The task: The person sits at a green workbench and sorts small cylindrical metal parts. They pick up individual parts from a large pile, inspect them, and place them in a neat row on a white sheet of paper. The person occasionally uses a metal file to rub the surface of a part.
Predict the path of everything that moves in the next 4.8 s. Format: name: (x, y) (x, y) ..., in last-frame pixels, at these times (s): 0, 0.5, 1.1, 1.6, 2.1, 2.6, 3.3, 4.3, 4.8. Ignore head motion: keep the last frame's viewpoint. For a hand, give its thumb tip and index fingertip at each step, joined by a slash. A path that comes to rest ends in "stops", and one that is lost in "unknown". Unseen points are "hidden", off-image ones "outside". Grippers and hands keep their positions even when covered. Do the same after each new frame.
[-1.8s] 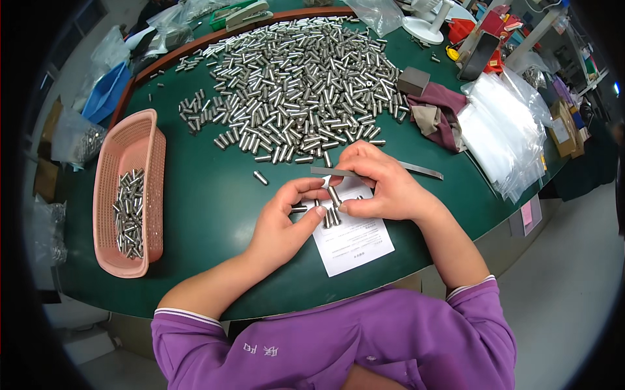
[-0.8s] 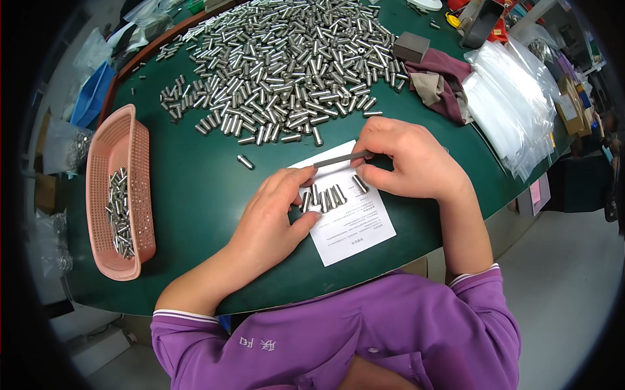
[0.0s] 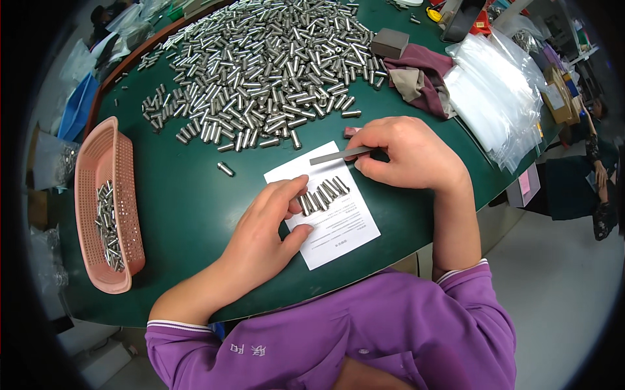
flat metal file with red handle: (350, 153) (339, 165) (360, 151) (352, 142) (355, 141) (367, 123) (377, 117) stops
small metal cylinder: (341, 185) (344, 181) (344, 171) (341, 161) (338, 160) (352, 136) (358, 137) stops
left hand: (304, 229)/(307, 178) (288, 203)/(290, 175) (330, 168)/(330, 157) (333, 166)/(330, 155) (330, 163)/(330, 150) (344, 142)/(348, 126) (352, 144)/(353, 131) stops
right hand: (366, 161)/(357, 151) (360, 190)/(342, 166) (356, 184)/(347, 157) (346, 162)/(338, 150) (345, 157)/(339, 148) (357, 139)/(356, 134) (361, 139)/(364, 130) (361, 138)/(363, 128) (359, 139)/(361, 126)

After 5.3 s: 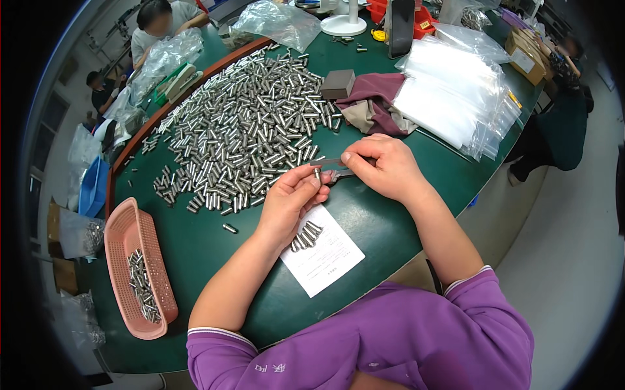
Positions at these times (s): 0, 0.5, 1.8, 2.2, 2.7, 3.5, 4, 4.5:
flat metal file with red handle: (346, 160) (337, 173) (345, 170) (328, 177) (329, 176) (341, 176) (352, 168) (326, 175)
small metal cylinder: (317, 174) (320, 181) (320, 182) (319, 180) (321, 183) (324, 185) (322, 182) (318, 179)
right hand: (345, 159)/(348, 158) (332, 173)/(344, 158) (341, 172)/(353, 156) (330, 174)/(343, 160) (328, 175)/(341, 160) (339, 176)/(350, 160) (344, 171)/(356, 156) (328, 173)/(340, 160)

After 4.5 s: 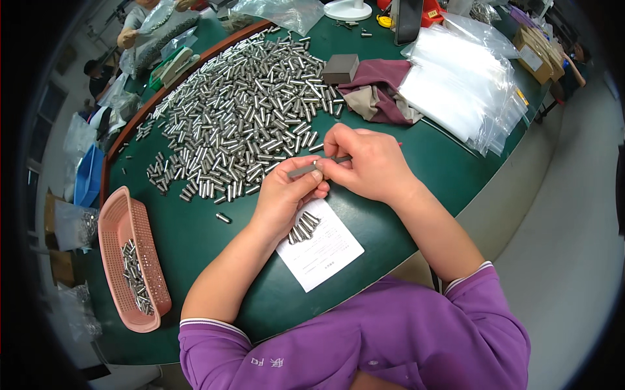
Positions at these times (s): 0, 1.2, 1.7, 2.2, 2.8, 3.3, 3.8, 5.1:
flat metal file with red handle: (326, 164) (410, 127) stops
small metal cylinder: (317, 168) (322, 197) (311, 218) (300, 225) (305, 217) (305, 217) (305, 217) hidden
bunch of small metal cylinders: (304, 227) (304, 227) (298, 228) (285, 234) (290, 229) (290, 229) (290, 229) (305, 232)
left hand: (317, 172)/(320, 159) (293, 234)/(282, 203) (297, 244)/(290, 220) (279, 252)/(272, 216) (273, 254)/(269, 204) (280, 255)/(275, 202) (289, 255)/(280, 198) (305, 264)/(310, 245)
right hand: (328, 162)/(342, 149) (335, 200)/(329, 189) (329, 225)/(316, 209) (323, 231)/(300, 214) (328, 229)/(306, 208) (335, 223)/(313, 201) (337, 220)/(314, 196) (324, 224)/(300, 208)

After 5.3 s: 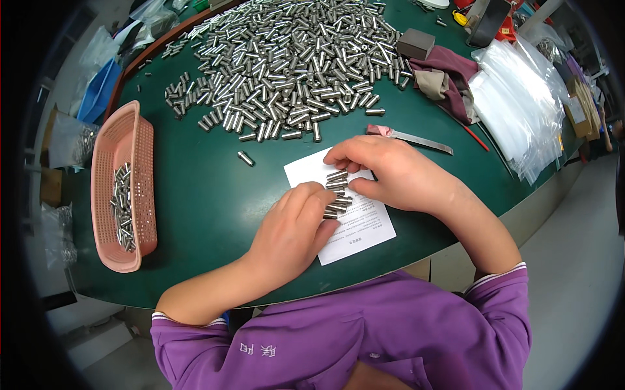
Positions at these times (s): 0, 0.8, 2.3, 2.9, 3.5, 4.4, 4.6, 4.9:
bunch of small metal cylinders: (337, 194) (338, 197) (338, 197) (338, 197) (349, 202) (346, 205) (341, 205) (340, 205)
left hand: (329, 226)/(335, 190) (304, 205)/(312, 136) (315, 219)/(325, 150) (319, 225)/(321, 155) (340, 225)/(341, 191) (318, 216)/(325, 188) (327, 225)/(331, 195) (335, 226)/(335, 198)
right hand: (356, 183)/(334, 161) (358, 163)/(326, 141) (363, 190)/(333, 160) (363, 200)/(330, 167) (365, 207)/(347, 188) (365, 221)/(357, 195) (363, 218)/(354, 192) (362, 216)/(351, 191)

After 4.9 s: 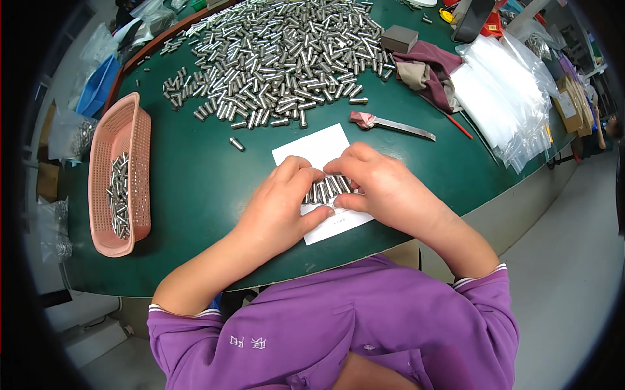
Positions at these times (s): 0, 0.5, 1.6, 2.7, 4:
bunch of small metal cylinders: (325, 189) (324, 188) (326, 202) (327, 206) (325, 206)
left hand: (321, 209)/(320, 182) (319, 203)/(318, 177) (327, 210)/(325, 179) (317, 227)/(314, 206) (299, 219)/(304, 186)
right hand: (347, 200)/(336, 174) (346, 195)/(334, 169) (339, 212)/(333, 186) (342, 217)/(332, 190) (361, 180)/(355, 168)

